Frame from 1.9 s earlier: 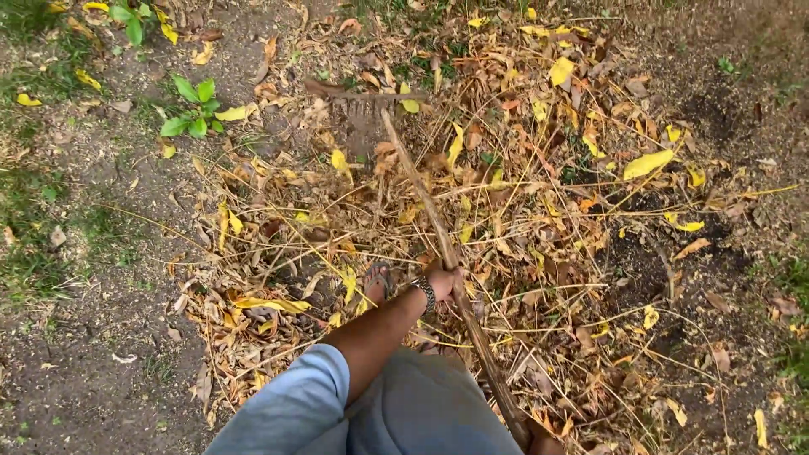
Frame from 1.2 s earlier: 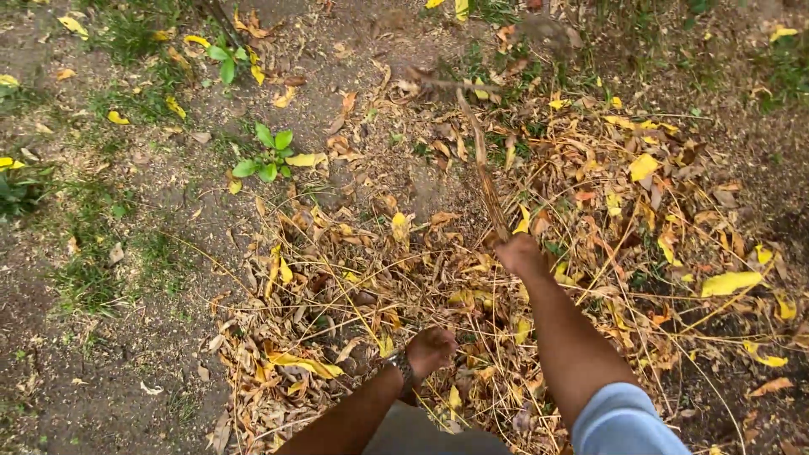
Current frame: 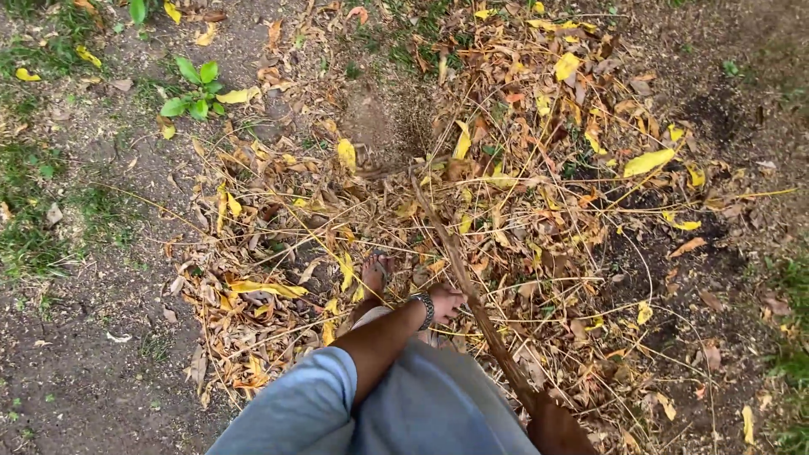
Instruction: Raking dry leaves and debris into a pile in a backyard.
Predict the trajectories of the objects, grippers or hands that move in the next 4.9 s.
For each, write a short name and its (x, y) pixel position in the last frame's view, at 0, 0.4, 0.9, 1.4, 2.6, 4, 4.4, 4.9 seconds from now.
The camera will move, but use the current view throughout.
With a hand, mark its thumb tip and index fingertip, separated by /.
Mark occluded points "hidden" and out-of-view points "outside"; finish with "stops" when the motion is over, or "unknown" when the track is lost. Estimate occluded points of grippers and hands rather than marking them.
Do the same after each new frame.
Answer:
wooden-handled rake: (458, 263) (451, 276) (436, 208) (393, 47) (431, 179) (438, 219) (377, 95) (340, 61)
pile of dry leaves and twigs: (404, 240) (402, 243) (397, 223) (397, 194) (402, 211) (405, 242) (395, 202) (395, 202)
left hand: (465, 300)/(464, 300) (470, 316)/(472, 318) (453, 251)/(452, 252) (421, 210)/(423, 208) (440, 253)/(441, 249) (474, 274)/(467, 269) (423, 191)/(433, 198) (394, 254)/(393, 255)

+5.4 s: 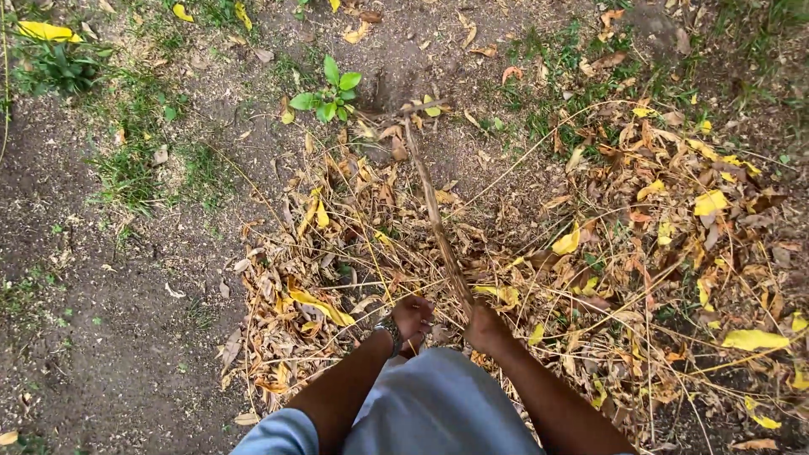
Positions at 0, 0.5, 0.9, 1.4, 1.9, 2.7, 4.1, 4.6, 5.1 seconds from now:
wooden-handled rake: (431, 202) (451, 296) (475, 373) (478, 396) (450, 396) (513, 308) outside outside outside
pile of dry leaves and twigs: (430, 278) (421, 309) (421, 342) (431, 348) (410, 356) (424, 345) outside outside outside
left hand: (428, 311)/(433, 305) (445, 367)/(447, 368) (477, 398)/(473, 400) (495, 440)/(492, 431) (474, 448)/(471, 448) (459, 401)/(460, 397) outside outside outside
right hand: (473, 329)/(477, 321) (514, 436)/(515, 424) outside outside outside (485, 413)/(486, 414) outside unknown

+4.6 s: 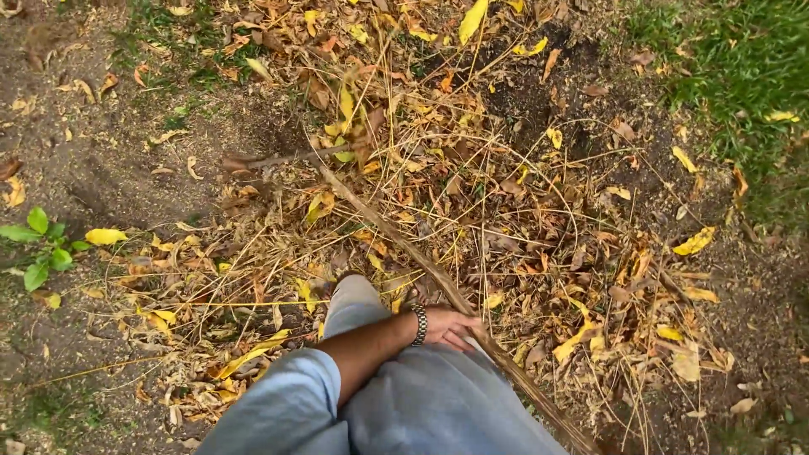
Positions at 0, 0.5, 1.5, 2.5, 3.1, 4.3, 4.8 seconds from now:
wooden-handled rake: (427, 265) (430, 207) (459, 190) hidden (524, 319) (592, 380) (603, 437)
pile of dry leaves and twigs: (404, 234) (403, 239) (408, 230) hidden (445, 288) (473, 341) (478, 370)
left hand: (478, 319)/(481, 332) (472, 275)/(470, 280) (434, 288)/(433, 285) (537, 377)/(529, 375) (504, 374)/(498, 368) outside outside

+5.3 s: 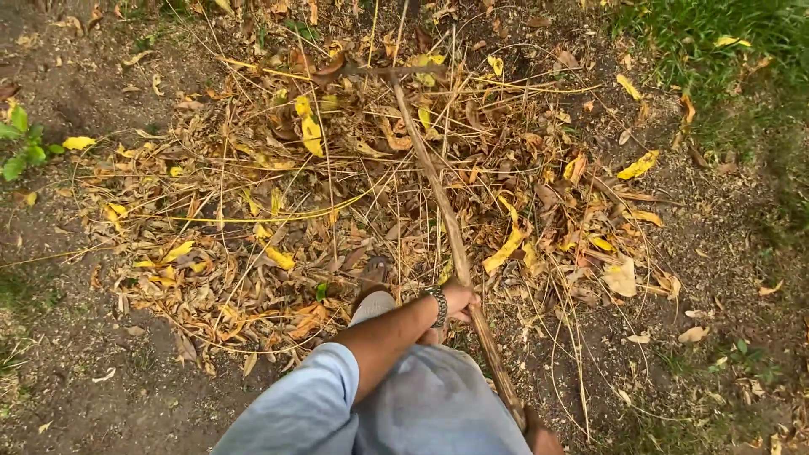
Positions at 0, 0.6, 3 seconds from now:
wooden-handled rake: (450, 221) (451, 64) (497, 183)
pile of dry leaves and twigs: (354, 183) (345, 146) (403, 191)
left hand: (478, 298)/(473, 273) (462, 173)/(455, 166) (517, 252)/(508, 245)
right hand: (530, 419)/(519, 406) (478, 218)/(484, 219) (528, 434)/(543, 412)

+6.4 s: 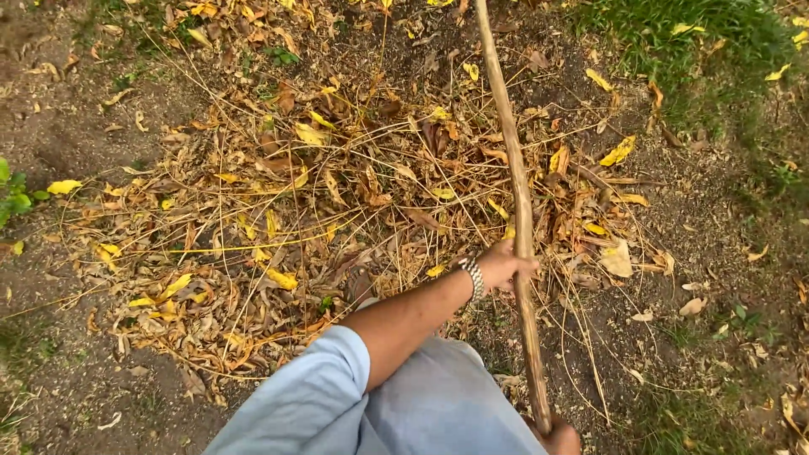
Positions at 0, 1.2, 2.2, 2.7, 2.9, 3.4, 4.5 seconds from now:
wooden-handled rake: (516, 164) (429, 67) outside outside outside outside outside
left hand: (537, 268)/(532, 255) (309, 150)/(311, 150) (298, 120)/(300, 117) outside outside outside outside
right hand: (521, 422)/(534, 418) (448, 95)/(451, 103) outside outside outside outside outside

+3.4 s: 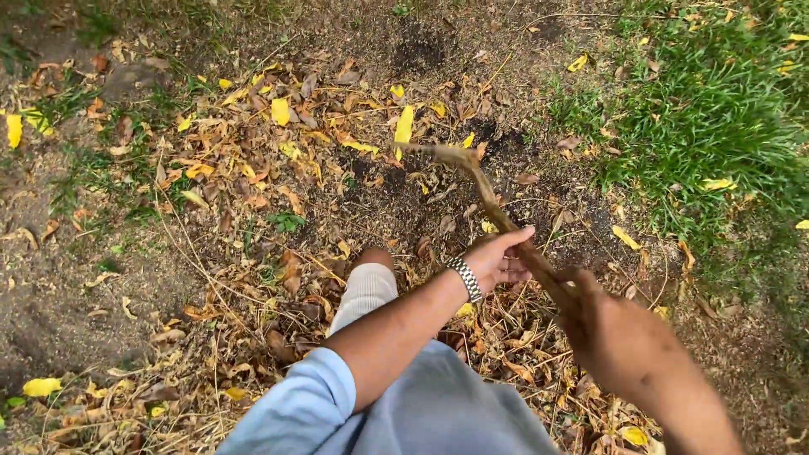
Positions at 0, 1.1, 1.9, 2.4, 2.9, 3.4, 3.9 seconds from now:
wooden-handled rake: (499, 217) (373, 106) (349, 109) (374, 94) (405, 3) (417, 63) (437, 163)
left hand: (530, 236)/(520, 248) (404, 140)/(401, 144) (384, 132)/(386, 141) (406, 113)/(402, 119) (428, 58)/(431, 65) (403, 149)/(401, 156) (447, 196)/(442, 206)
right hand: (562, 315)/(564, 287) (392, 191)/(399, 177) (390, 143)/(395, 135) (420, 144)/(421, 139) (425, 65)/(432, 63) (441, 135)/(448, 126) (478, 246)/(488, 235)

